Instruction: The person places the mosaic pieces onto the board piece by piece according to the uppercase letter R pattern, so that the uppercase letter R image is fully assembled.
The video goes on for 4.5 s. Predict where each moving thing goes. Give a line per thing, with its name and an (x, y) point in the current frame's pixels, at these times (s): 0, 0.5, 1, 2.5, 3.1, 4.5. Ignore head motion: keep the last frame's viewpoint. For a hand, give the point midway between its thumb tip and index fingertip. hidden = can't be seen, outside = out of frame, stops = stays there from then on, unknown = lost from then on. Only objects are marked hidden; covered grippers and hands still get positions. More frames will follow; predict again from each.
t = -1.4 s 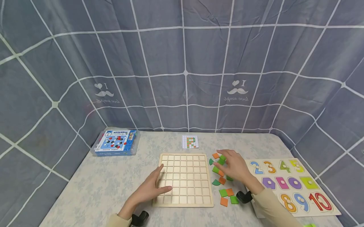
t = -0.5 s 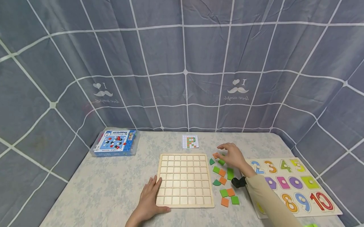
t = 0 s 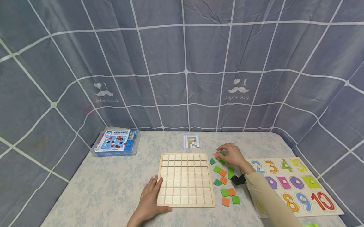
orange square tile: (217, 155) (217, 155) (217, 155) (192, 156) (181, 160) (178, 163)
right hand: (215, 154) (214, 155) (214, 157) (190, 156) (178, 160) (175, 162)

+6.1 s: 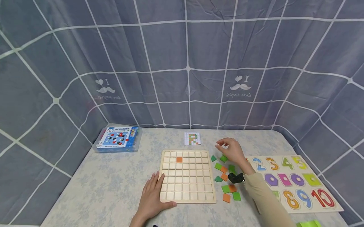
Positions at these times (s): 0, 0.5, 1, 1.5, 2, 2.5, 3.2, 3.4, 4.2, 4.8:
light green square tile: (226, 154) (226, 154) (226, 154) (225, 154) (225, 154) (224, 154) (224, 152) (225, 152) (209, 151) (192, 155)
right hand: (215, 145) (221, 147) (223, 150) (223, 151) (223, 152) (222, 154) (222, 153) (222, 153) (206, 152) (189, 156)

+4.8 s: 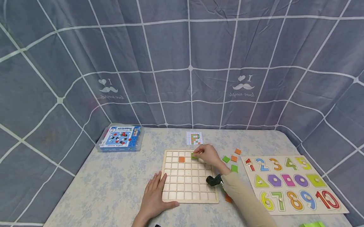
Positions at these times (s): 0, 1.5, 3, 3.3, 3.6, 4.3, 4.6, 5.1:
light green square tile: (195, 155) (189, 160) stops
right hand: (191, 156) (186, 158) (224, 145) (231, 145) (233, 146) (234, 150) stops

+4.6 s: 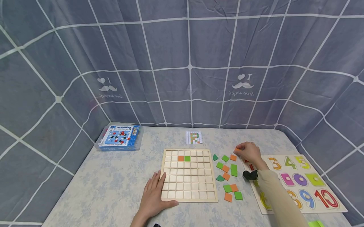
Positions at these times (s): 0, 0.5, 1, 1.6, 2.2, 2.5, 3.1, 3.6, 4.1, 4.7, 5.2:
orange square tile: (237, 151) (237, 149) (233, 148) (211, 150) (197, 154) (194, 157) stops
right hand: (234, 150) (233, 150) (229, 148) (208, 152) (194, 156) (192, 158) (191, 158) (191, 158) (191, 159) (199, 153) (209, 151)

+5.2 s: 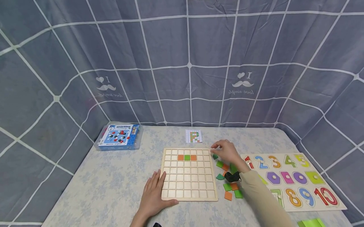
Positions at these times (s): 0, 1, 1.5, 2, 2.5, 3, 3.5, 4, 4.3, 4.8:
dark green quarter-circle tile: (215, 156) (215, 156) (214, 156) (216, 155) (217, 153) (209, 151) (201, 155) (200, 157) stops
right hand: (209, 150) (212, 157) (212, 158) (215, 157) (213, 155) (206, 152) (198, 157) stops

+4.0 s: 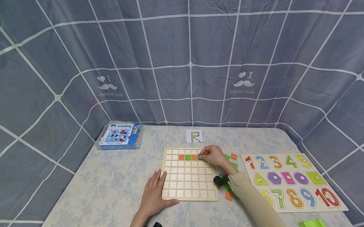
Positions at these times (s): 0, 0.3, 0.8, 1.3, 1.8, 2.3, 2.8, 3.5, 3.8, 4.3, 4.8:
right hand: (198, 157) (198, 157) (198, 157) (199, 158) (199, 158) (210, 156) (215, 159) (217, 164) (218, 165) (217, 165) (213, 160)

